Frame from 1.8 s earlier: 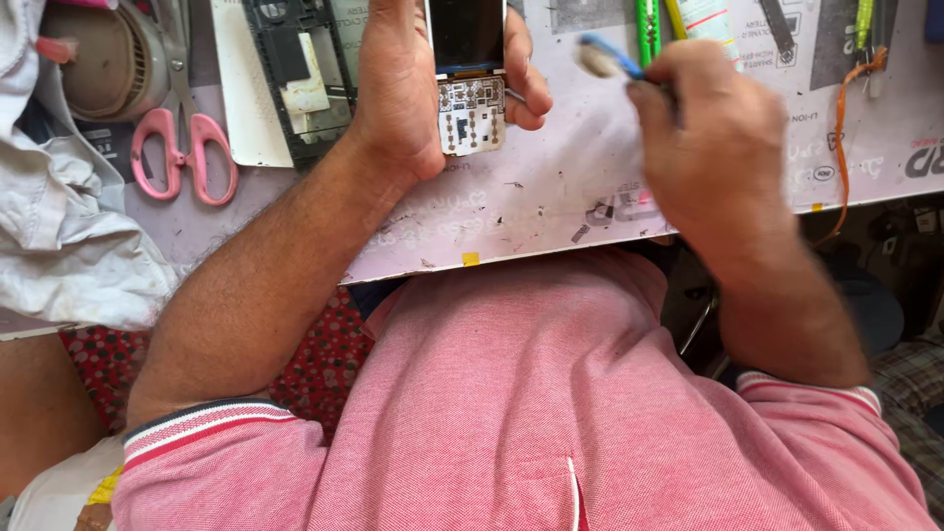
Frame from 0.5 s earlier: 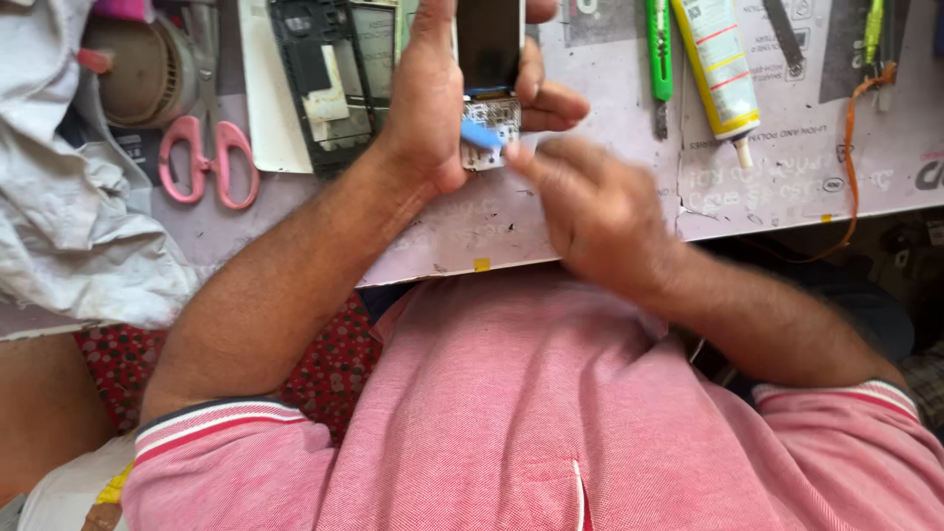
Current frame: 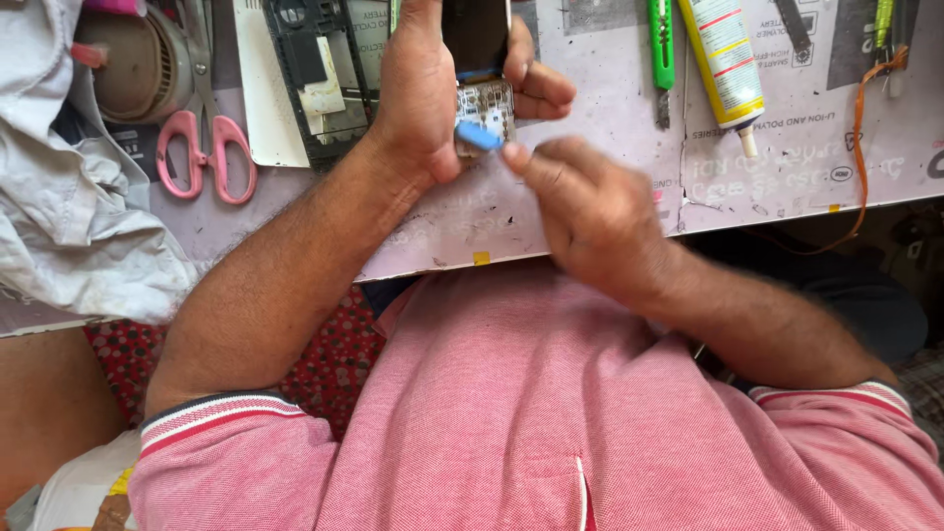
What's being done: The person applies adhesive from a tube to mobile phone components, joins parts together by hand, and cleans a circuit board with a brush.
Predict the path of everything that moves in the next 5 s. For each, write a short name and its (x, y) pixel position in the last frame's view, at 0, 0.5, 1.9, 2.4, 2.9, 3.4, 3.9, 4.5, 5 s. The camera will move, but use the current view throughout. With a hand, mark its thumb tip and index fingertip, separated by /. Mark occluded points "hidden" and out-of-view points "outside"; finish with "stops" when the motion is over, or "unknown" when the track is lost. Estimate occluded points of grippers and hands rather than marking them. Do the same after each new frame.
blue toothbrush: (497, 145) (504, 137) (527, 117) (534, 100) (496, 126) (489, 128) (508, 144) (537, 120) (527, 122)
left hand: outside/(505, 68) outside/(508, 66) outside/(515, 54) outside/(522, 26) outside/(530, 4) outside/(502, 64) outside/(496, 67) outside/(493, 64) outside/(514, 24)
right hand: (541, 178)/(512, 147) (537, 178)/(509, 144) (559, 153)/(538, 121) (565, 138)/(540, 117) (527, 161)/(510, 138) (525, 171)/(504, 146) (544, 174)/(523, 147) (565, 165)/(548, 136) (561, 159)/(540, 124)

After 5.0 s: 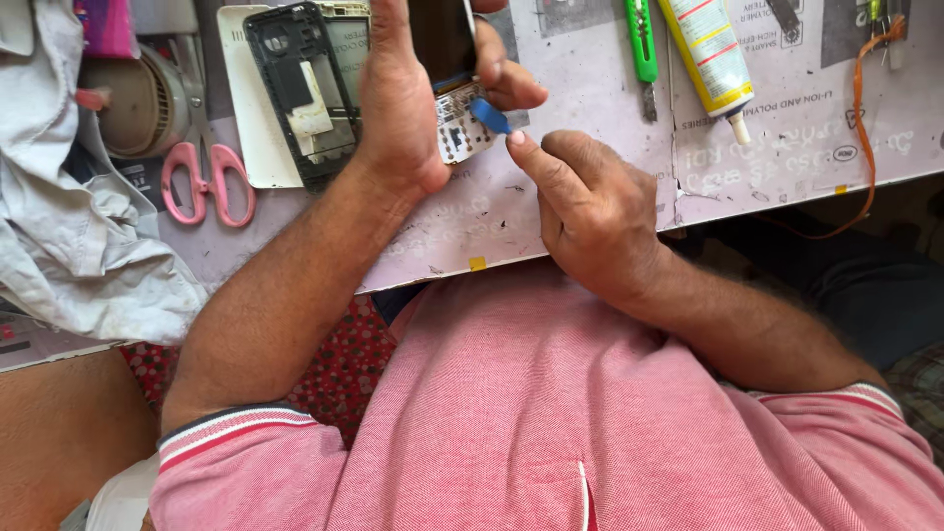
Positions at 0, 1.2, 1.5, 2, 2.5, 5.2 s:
phone circuit board with screen: (451, 69) (453, 69) (459, 69) (477, 80) (462, 74) (490, 70)
blue toothbrush: (503, 127) (472, 91) (472, 105) (497, 50) (617, 57) hidden
left hand: outside/(482, 27) outside/(510, 4) outside/(513, 11) outside/(545, 17) outside outside/(531, 21)
right hand: (543, 161)/(514, 129) (528, 130)/(498, 95) (534, 130)/(500, 99) (568, 68)/(529, 52) (616, 77)/(609, 30) unknown

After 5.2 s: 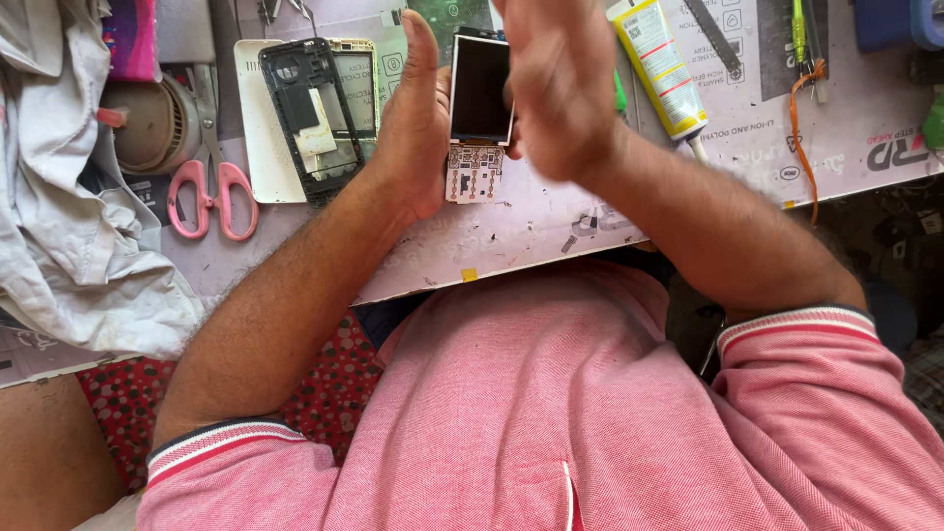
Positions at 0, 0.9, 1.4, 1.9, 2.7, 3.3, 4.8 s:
phone circuit board with screen: (479, 115) (473, 123) (457, 153) (473, 127) (521, 181) (525, 194) (514, 176)
black phone housing frame: (311, 117) (311, 117) (311, 117) (311, 117) (311, 117) (311, 117) (370, 178)
left hand: (398, 24)/(511, 78) (397, 23)/(517, 64) (375, 29)/(467, 6) (426, 34)/(521, 78) (464, 112)/(479, 57) (468, 244)/(443, 254) (406, 176)/(349, 126)

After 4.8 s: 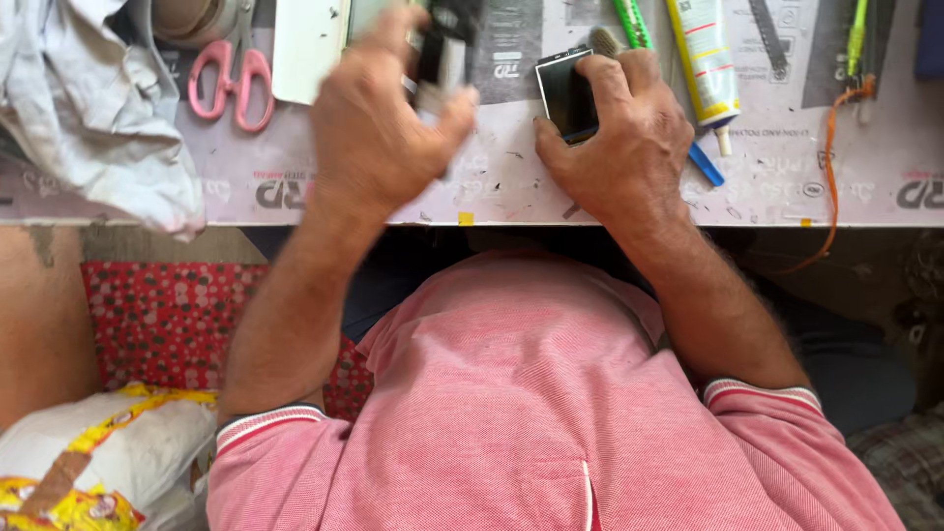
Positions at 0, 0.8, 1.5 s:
black phone housing frame: (443, 59) (462, 67) (462, 67)
left hand: (462, 91)/(420, 25) (316, 62)/(272, 20) (338, 117)/(299, 91)
right hand: (540, 125)/(583, 67) (475, 181)/(498, 118) (401, 175)/(385, 94)

